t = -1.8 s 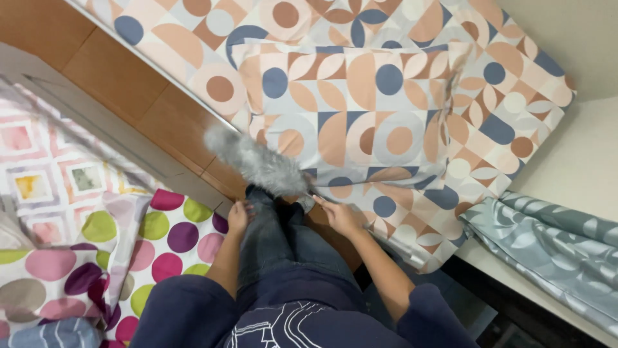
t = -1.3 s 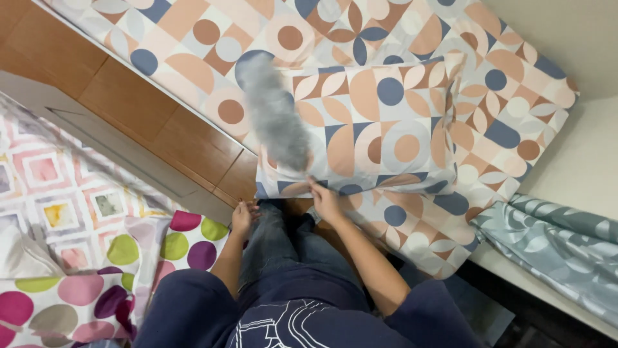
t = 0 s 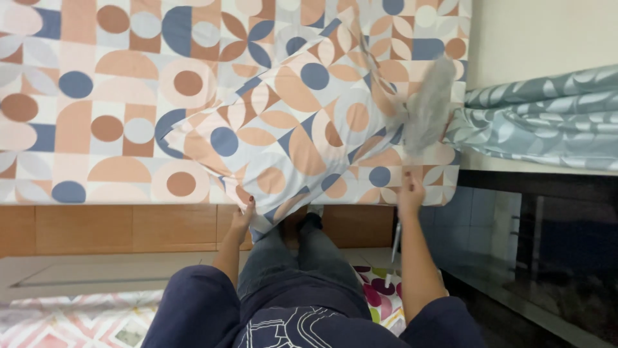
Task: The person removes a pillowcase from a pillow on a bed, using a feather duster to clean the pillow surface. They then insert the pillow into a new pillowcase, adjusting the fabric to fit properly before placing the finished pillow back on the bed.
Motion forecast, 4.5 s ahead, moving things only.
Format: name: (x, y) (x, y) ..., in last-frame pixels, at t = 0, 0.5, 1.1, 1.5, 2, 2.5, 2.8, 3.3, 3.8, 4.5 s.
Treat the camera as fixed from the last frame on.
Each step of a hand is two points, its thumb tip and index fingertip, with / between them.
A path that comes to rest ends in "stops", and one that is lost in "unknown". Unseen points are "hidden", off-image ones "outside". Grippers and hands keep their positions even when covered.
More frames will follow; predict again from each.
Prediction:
grey feather duster: (426, 114) (232, 187) (329, 102) (444, 107) (343, 137) (291, 164) (420, 88) (374, 96) (325, 111) (387, 71)
geometric patterned pillowcase: (288, 130) (298, 112) (303, 116) (312, 111) (306, 131) (309, 125) (296, 131) (298, 135) (297, 129) (294, 129)
white pillow: (288, 130) (298, 112) (303, 116) (312, 111) (306, 131) (309, 125) (296, 131) (298, 135) (297, 129) (294, 129)
left hand: (253, 198)/(243, 204) (255, 183)/(255, 181) (230, 171)/(246, 157) (230, 171)/(249, 154) (207, 209)/(215, 216) (291, 182)/(250, 175) (298, 183)/(254, 170) (297, 189)/(256, 168) (291, 203)/(255, 174) (290, 211)/(263, 174)
right hand: (403, 176)/(398, 184) (321, 218)/(318, 216) (378, 184)/(375, 183) (422, 169)/(419, 170) (401, 196)/(397, 195) (384, 185)/(379, 183) (412, 162)/(409, 163) (396, 164)/(394, 169) (384, 163)/(382, 160) (404, 128)/(403, 131)

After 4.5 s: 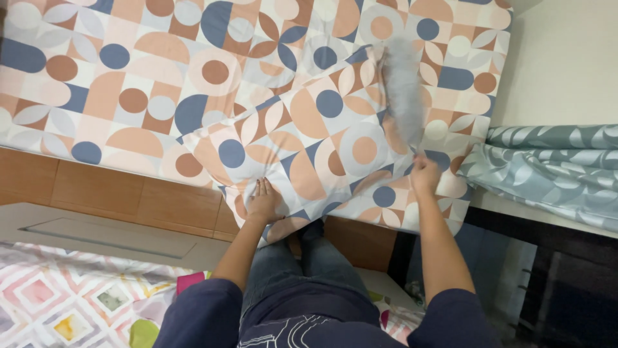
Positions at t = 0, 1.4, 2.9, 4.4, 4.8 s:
grey feather duster: (406, 99) (455, 92) outside (461, 126) (466, 114)
geometric patterned pillowcase: (297, 143) (300, 132) (318, 134) (330, 148) (320, 159)
white pillow: (297, 143) (300, 132) (318, 134) (330, 148) (320, 159)
left hand: (283, 220)/(264, 178) (283, 204)/(247, 183) (226, 161)/(229, 152) (245, 190)/(243, 190) (260, 219)/(250, 236)
right hand: (414, 159)/(412, 161) (437, 157)/(431, 158) (402, 66)/(398, 67) (463, 185)/(464, 182) (433, 176)/(441, 170)

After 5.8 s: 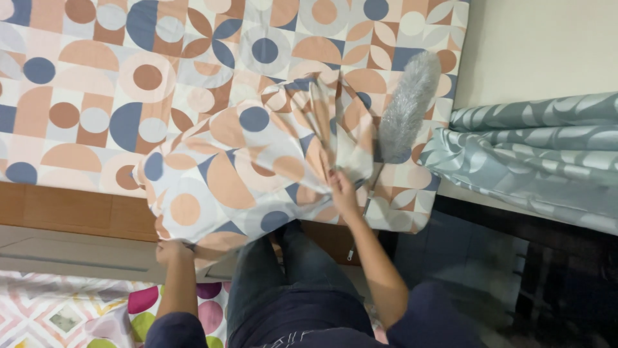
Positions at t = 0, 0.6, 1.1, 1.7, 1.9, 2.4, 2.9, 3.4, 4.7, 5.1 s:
geometric patterned pillowcase: (253, 172) (217, 184) (259, 144) (270, 149) (271, 150) (248, 143) (236, 148) (231, 154) (228, 155) (210, 153)
white pillow: (253, 172) (217, 184) (259, 144) (270, 149) (271, 150) (271, 231) (244, 251) (261, 257) (254, 251) (235, 244)
left hand: (158, 240)/(164, 236) (43, 134)/(58, 127) (262, 213)/(238, 197) (280, 248)/(277, 242) (285, 257)/(278, 248) (238, 219)/(228, 214) (202, 217)/(188, 216) (243, 245)/(239, 242) (196, 252)/(206, 256) (163, 244)/(175, 237)
right hand: (333, 175)/(330, 176) (336, 251)/(321, 229) (275, 247)/(269, 239) (299, 226)/(307, 229) (297, 226)/(299, 233) (278, 229)/(279, 237) (253, 265)/(256, 271) (296, 233)/(293, 238) (293, 216)/(300, 207) (287, 198)/(289, 201)

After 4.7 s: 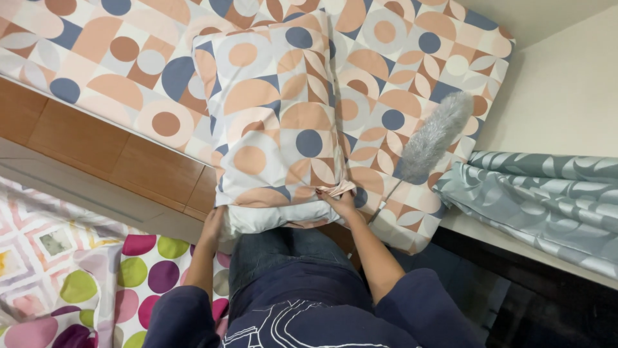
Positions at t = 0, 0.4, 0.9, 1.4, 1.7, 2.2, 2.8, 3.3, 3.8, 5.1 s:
geometric patterned pillowcase: (275, 121) (270, 110) (346, 113) (332, 140) (334, 134) (340, 117) (340, 136) (357, 134) (390, 125) (348, 135)
white pillow: (275, 217) (269, 200) (257, 171) (240, 177) (242, 175) (266, 153) (285, 189) (287, 185) (331, 215) (248, 145)
left hand: (222, 204)/(228, 211) (203, 182)/(212, 181) (198, 115)/(221, 110) (268, 196)/(280, 205) (264, 184)/(275, 189) (247, 164)/(249, 164) (297, 227)/(296, 220) (279, 201)/(261, 185) (318, 198)/(323, 195) (225, 182)/(229, 190)
right hand: (321, 193)/(327, 188) (329, 169)/(328, 174) (339, 200)/(337, 195) (292, 230)/(298, 234) (301, 219)/(315, 222) (359, 179)/(357, 170) (324, 109)/(322, 91) (311, 89)/(314, 98) (408, 95)/(401, 116) (315, 187)/(315, 195)

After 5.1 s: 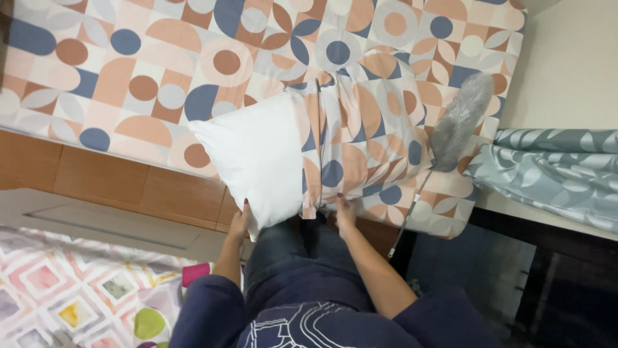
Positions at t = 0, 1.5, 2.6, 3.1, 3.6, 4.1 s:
geometric patterned pillowcase: (362, 135) (395, 147) (396, 132) (402, 162) (402, 172) (492, 170)
white pillow: (263, 159) (287, 180) (284, 181) (306, 210) (323, 276) (323, 217)
left hand: (247, 201)/(251, 206) (252, 206)/(240, 209) (296, 125)/(284, 124) (366, 176)/(335, 165) (393, 238)/(364, 227) (274, 206)/(265, 211)
right hand: (337, 192)/(336, 199) (379, 200)/(383, 201) (375, 197)/(373, 175) (421, 142)/(418, 149) (479, 121)/(471, 126) (610, 129)/(589, 135)

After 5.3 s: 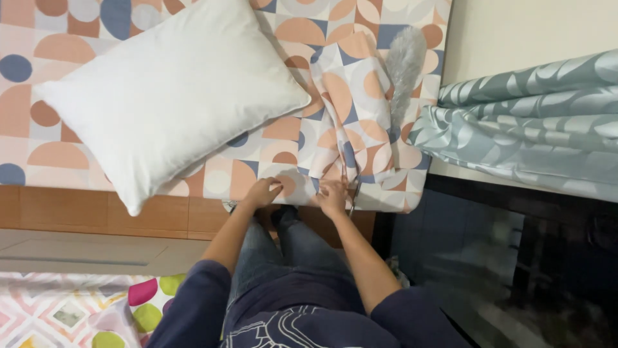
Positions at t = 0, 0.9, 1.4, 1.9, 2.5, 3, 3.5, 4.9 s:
geometric patterned pillowcase: (350, 116) (367, 122) (357, 133) (316, 138) (320, 155) (334, 158) outside (337, 149)
left hand: (282, 185)/(278, 179) (328, 179)/(326, 164) (288, 177)/(280, 154) (196, 162)/(173, 139) (222, 182)/(215, 180) (241, 186)/(235, 177) (75, 29)/outside (217, 134)/(217, 110)
right hand: (319, 192)/(319, 186) (313, 192)/(336, 173) (345, 171)/(371, 164) (396, 183)/(402, 175) (404, 216)/(402, 201) (407, 209)/(410, 203) outside (449, 180)/(446, 179)

